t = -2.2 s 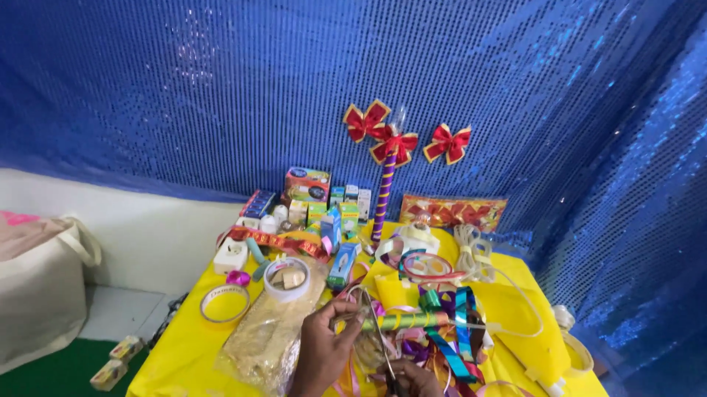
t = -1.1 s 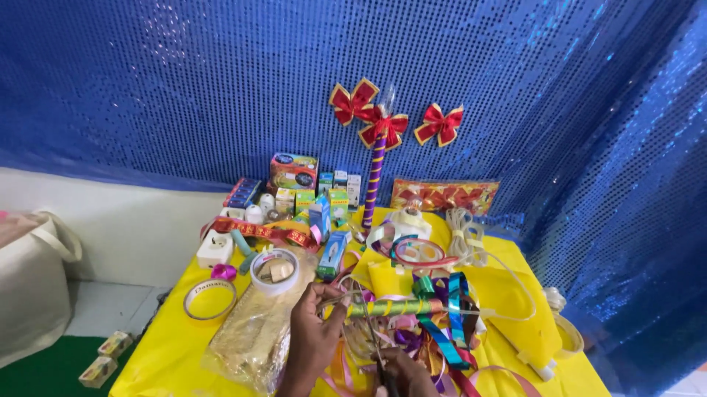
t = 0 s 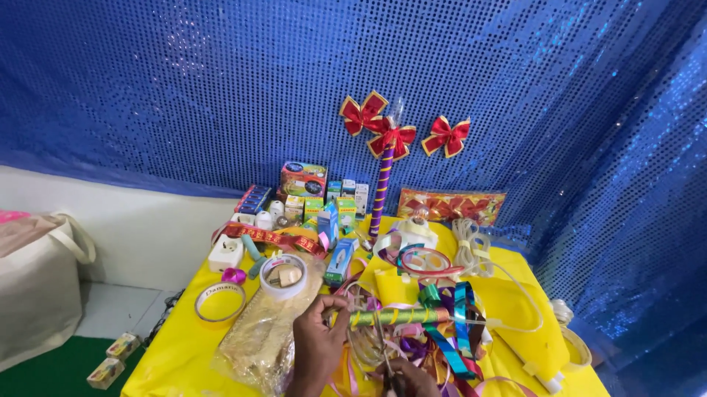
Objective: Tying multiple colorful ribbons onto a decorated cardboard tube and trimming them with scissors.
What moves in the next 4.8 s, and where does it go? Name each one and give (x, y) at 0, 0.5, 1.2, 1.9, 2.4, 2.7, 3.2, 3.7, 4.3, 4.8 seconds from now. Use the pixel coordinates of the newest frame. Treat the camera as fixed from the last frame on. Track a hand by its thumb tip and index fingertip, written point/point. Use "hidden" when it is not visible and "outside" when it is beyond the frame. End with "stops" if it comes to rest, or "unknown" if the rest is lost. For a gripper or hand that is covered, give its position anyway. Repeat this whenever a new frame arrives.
black-handled scissors: (383, 348) (378, 347) (377, 347) (377, 346) (376, 350) (374, 351) (373, 347) (375, 348) (374, 348) (369, 356)
left hand: (350, 312)/(349, 312) (348, 312)/(350, 303) (360, 327)/(358, 315) (360, 325)/(360, 319) (365, 335)/(364, 329) (362, 336)/(365, 332) (363, 336)/(361, 328) (362, 329)/(365, 329) (359, 330)/(362, 328) (355, 331)/(356, 330)
right hand: (378, 392)/(376, 375) (381, 388)/(369, 382) (372, 390)/(370, 383) outside/(372, 373) (367, 394)/(370, 373) (366, 391)/(366, 377) outside/(373, 365) (366, 392)/(368, 372) (371, 394)/(364, 372) (351, 387)/(359, 363)

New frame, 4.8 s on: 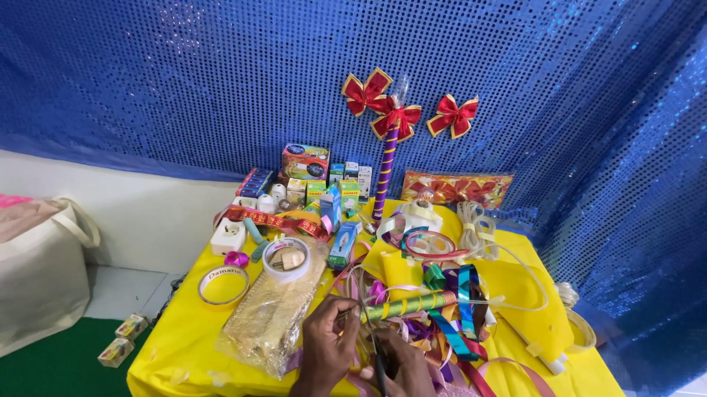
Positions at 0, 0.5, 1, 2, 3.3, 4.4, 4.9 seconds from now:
left hand: (357, 311)/(359, 311) (359, 316)/(361, 314) (356, 315)/(359, 318) (357, 317)/(361, 324) (340, 307)/(340, 299) (343, 301)/(348, 302) (346, 307)/(348, 302)
right hand: (354, 365)/(362, 343) (352, 365)/(364, 332) (347, 367)/(368, 331) (344, 376)/(370, 321) (360, 378)/(361, 344) (374, 366)/(353, 346) (348, 378)/(362, 331)

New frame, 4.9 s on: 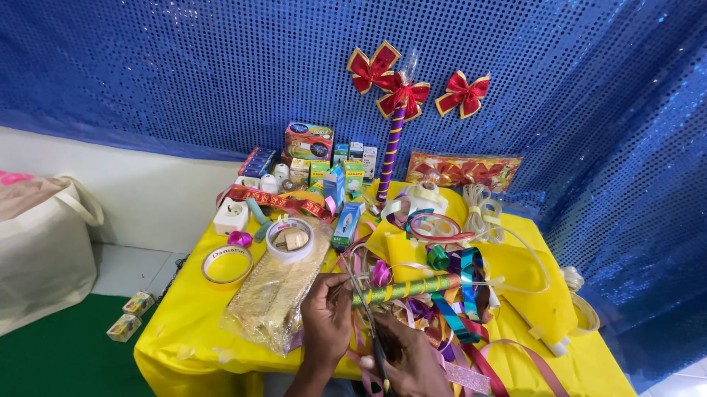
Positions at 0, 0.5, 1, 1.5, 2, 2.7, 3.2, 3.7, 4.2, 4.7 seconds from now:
black-handled scissors: (370, 318) (370, 316) (373, 314) (375, 314) (377, 312) (376, 315) (403, 304) (394, 293) (404, 286) (405, 286)
left hand: (351, 287)/(352, 283) (348, 290)/(351, 287) (351, 294)/(356, 297) (355, 291)/(352, 305) (355, 296)/(354, 301) (357, 295)/(358, 299) (340, 283)/(341, 273) (322, 265)/(326, 263) (369, 288)/(370, 281) (379, 302)/(379, 295)
right hand: (352, 357)/(366, 311) (369, 349)/(372, 312) (357, 348)/(371, 314) (367, 345)/(379, 313) (376, 345)/(378, 310) (364, 350)/(377, 320) (371, 332)/(392, 300) (391, 320)/(404, 319) (416, 317)/(408, 299) (398, 300)/(395, 294)

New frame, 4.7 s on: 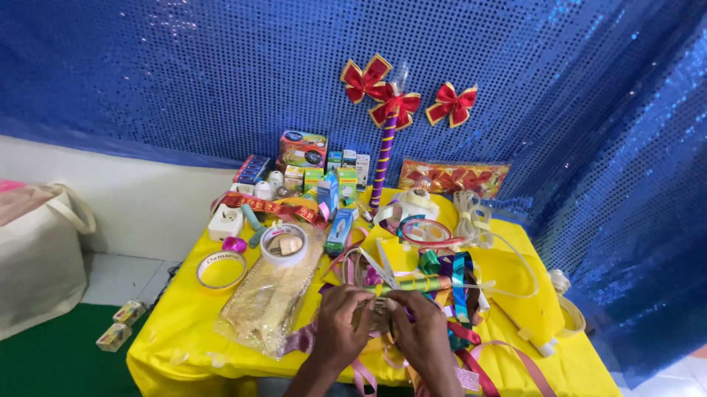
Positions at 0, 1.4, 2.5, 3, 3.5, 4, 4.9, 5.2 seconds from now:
left hand: (372, 304)/(372, 297) (368, 309)/(369, 312) (365, 306)/(366, 304) (370, 309)/(370, 306) stops
right hand: (391, 302)/(387, 297) (382, 305)/(379, 310) (382, 309)/(377, 305) (379, 310)/(375, 303) (385, 308)/(379, 306) stops

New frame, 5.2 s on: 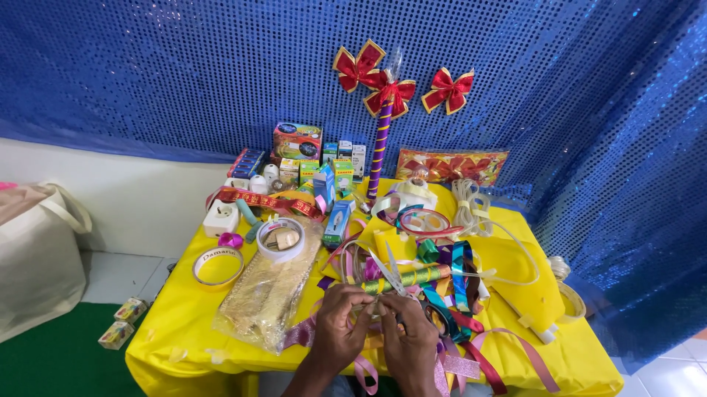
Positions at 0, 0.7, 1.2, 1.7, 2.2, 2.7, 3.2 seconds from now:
right hand: (383, 306)/(382, 299) (384, 306)/(380, 300) (383, 304)/(376, 304) (379, 305)/(376, 293) (380, 307)/(374, 310) (388, 305)/(378, 312) (398, 303)/(394, 298)

